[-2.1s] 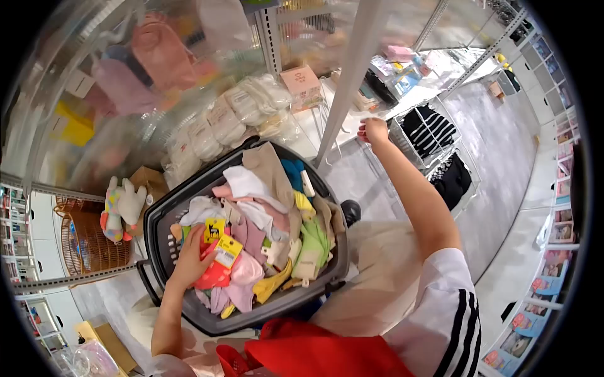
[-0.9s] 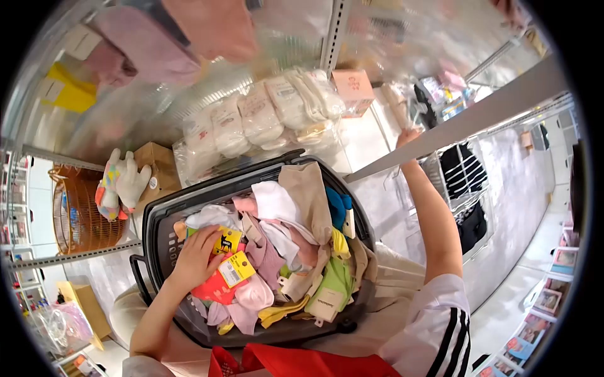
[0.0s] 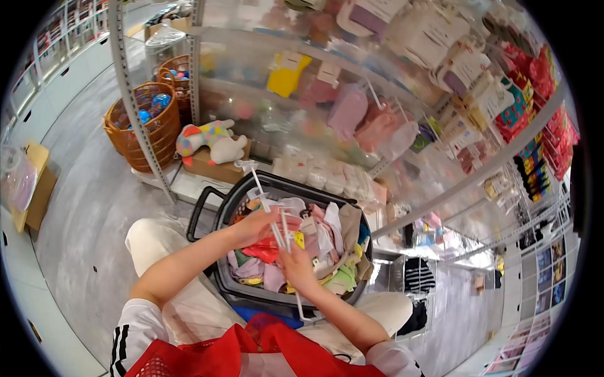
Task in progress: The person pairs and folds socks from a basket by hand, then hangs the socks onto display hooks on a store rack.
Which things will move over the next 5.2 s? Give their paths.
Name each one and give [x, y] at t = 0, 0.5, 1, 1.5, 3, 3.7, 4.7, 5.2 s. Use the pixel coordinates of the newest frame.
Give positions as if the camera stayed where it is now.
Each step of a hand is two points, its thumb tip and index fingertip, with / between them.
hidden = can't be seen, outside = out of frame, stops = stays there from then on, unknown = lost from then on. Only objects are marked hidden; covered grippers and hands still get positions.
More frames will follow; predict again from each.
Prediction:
white display hook: [287, 238] [274, 184] [256, 173] [215, 152] hidden hidden hidden hidden
white display hook: [268, 209] [244, 178] [234, 166] [210, 150] [177, 142] [201, 94] [222, 48] [234, 44]
white display hook: [279, 240] [247, 195] [235, 187] [212, 168] [180, 162] [174, 157] [173, 159] [178, 163]
left hand: [277, 209]/[291, 212] [243, 161]/[260, 163] [240, 158]/[250, 162] [209, 134]/[219, 134] [168, 132]/[178, 126] [159, 124]/[174, 117] [161, 126]/[174, 121] [168, 128]/[182, 124]
right hand: [281, 249]/[280, 250] [273, 195]/[265, 199] [256, 190]/[254, 188] [236, 191]/[236, 172] [222, 104]/[226, 102] [192, 111]/[195, 116] [209, 54]/[204, 56] [213, 39]/[210, 44]

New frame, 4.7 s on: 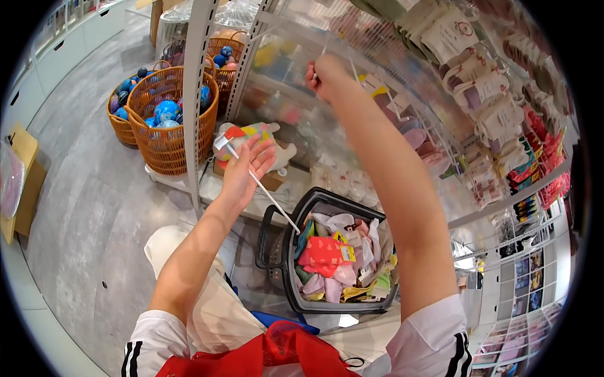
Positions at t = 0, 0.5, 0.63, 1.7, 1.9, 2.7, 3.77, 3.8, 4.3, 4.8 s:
white display hook: [322, 58] [342, 61] [348, 51] hidden hidden [295, 65] [350, 76] [352, 77] hidden hidden
white display hook: [262, 188] [268, 192] [267, 192] [278, 199] [279, 201] [279, 201] [282, 206] [293, 209] [364, 230] [363, 235]
left hand: [246, 143]/[259, 136] [255, 147]/[268, 142] [254, 147]/[267, 142] [268, 154]/[281, 150] [269, 157]/[282, 152] [270, 158]/[283, 155] [276, 170]/[291, 174] [285, 173]/[299, 178] [355, 213]/[357, 216] [352, 219]/[352, 222]
right hand: [313, 63]/[308, 64] [330, 50]/[324, 54] [332, 43]/[327, 45] [302, 56]/[304, 56] [277, 50]/[280, 50] [297, 50]/[293, 48] [295, 236]/[287, 237] [302, 239]/[294, 239] [375, 252]/[374, 251] [376, 251]/[374, 256]

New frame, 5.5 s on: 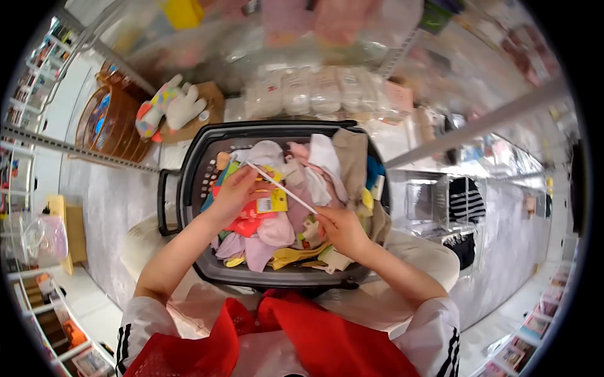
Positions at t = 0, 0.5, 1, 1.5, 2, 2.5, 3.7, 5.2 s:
white display hook: [283, 188] [494, 224] [497, 173] [494, 130] [487, 96] hidden hidden hidden
left hand: [254, 170]/[265, 170] [313, 231]/[311, 198] [320, 223]/[309, 193] [320, 224]/[309, 193] [319, 223]/[307, 193] [315, 222]/[300, 194] outside [188, 154]/[190, 145]
right hand: [318, 218]/[317, 220] [495, 254]/[485, 254] [480, 82]/[474, 83] [482, 64]/[479, 66] [483, 83]/[478, 84] [427, 189]/[424, 192] [359, 156]/[372, 135] [324, 127]/[319, 120]

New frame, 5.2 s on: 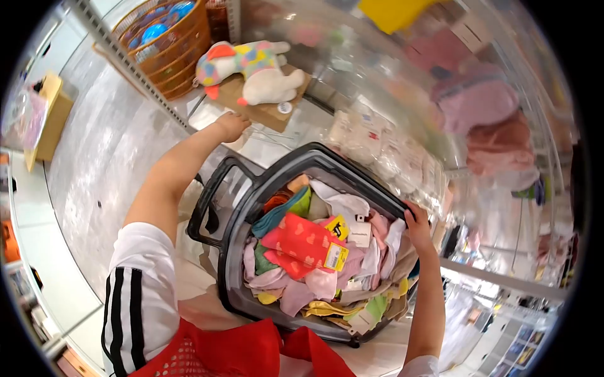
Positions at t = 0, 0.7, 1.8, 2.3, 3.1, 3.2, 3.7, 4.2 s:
white display hook: [269, 135] [276, 136] [441, 332] [462, 356] [513, 238] [516, 239] [530, 246] [529, 253]
pair of white display hooks: [264, 140] [260, 139] hidden outside [510, 354] [508, 347] [496, 343] [479, 367]
left hand: [240, 134]/[248, 126] [252, 138]/[253, 138] [368, 349]/[371, 342] [405, 336]/[406, 332] [444, 309]/[444, 313] [442, 305]/[441, 309] [431, 307]/[434, 302] [425, 305]/[429, 296]
right hand: [406, 213]/[405, 203] [408, 213]/[406, 204] [373, 349]/[371, 331] [442, 357]/[439, 350] [510, 244]/[509, 242] [512, 238]/[511, 236] [521, 250]/[519, 248] [527, 283]/[531, 278]

